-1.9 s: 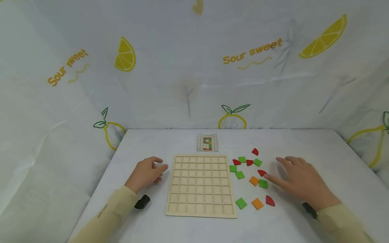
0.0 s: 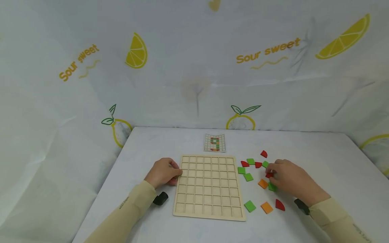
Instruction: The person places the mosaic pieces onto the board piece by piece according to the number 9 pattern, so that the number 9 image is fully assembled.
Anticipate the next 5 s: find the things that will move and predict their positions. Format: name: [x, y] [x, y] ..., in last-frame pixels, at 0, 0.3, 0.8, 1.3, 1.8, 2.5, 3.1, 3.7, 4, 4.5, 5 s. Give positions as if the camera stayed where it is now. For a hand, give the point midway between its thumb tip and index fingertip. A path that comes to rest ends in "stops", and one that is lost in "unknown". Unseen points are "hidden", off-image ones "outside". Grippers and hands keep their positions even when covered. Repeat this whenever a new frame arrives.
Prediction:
red quarter-circle tile: [269, 175] [260, 168] [217, 161] [202, 164] [200, 165] stops
right hand: [275, 180] [264, 174] [222, 165] [207, 167] [204, 168] [204, 169] [209, 167] [266, 165] [272, 166] stops

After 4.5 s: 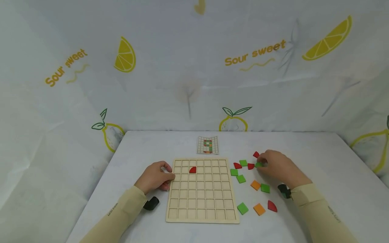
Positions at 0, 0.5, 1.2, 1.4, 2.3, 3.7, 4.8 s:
green square tile: [259, 165] [259, 165] [258, 162] [250, 160] [203, 166] [200, 169] [200, 170]
right hand: [264, 169] [265, 168] [262, 166] [254, 163] [207, 168] [204, 171] [251, 157]

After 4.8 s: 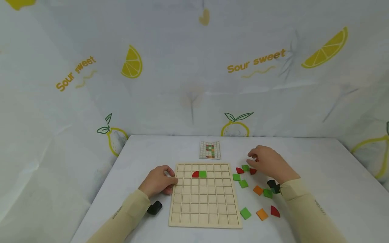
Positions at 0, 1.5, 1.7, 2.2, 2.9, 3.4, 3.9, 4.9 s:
red quarter-circle tile: [257, 159] [258, 158] [258, 159] [248, 160] [212, 169] [209, 172] stops
right hand: [253, 161] [262, 163] [262, 164] [250, 165] [217, 174] [214, 176] stops

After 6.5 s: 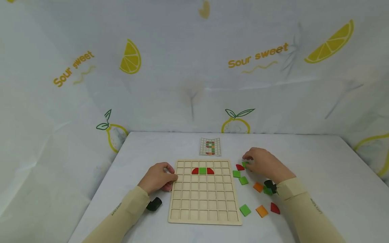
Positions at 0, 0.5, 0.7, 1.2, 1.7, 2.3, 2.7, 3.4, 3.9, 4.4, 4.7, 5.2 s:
green square tile: [246, 164] [245, 164] [246, 163] [244, 163] [230, 165] [199, 173] [196, 176] stops
right hand: [250, 164] [250, 166] [250, 166] [249, 165] [232, 168] [203, 176] [199, 179] [198, 179] [198, 179] [198, 180] [209, 177] [256, 184]

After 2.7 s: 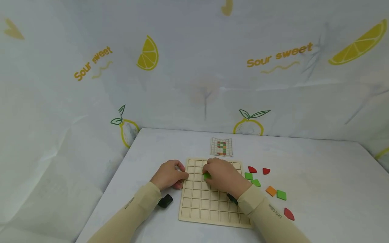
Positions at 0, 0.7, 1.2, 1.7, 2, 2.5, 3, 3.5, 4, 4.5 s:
green square tile: [281, 195] [281, 195] [281, 195] [281, 195] [281, 195] [283, 194] [284, 193] [283, 194] [277, 184] [247, 174]
right hand: [210, 179] [209, 179] [209, 179] [209, 180] [221, 177] [269, 188] [286, 198] [286, 200] [280, 191] [248, 178]

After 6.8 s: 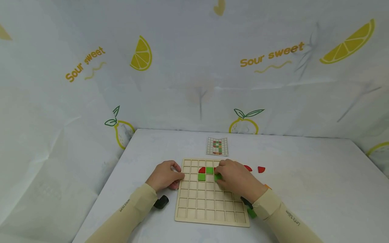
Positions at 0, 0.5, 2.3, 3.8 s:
red quarter-circle tile: [261, 169] [261, 169] [265, 170] [216, 173]
right hand: [222, 180] [223, 179] [272, 173] [222, 178]

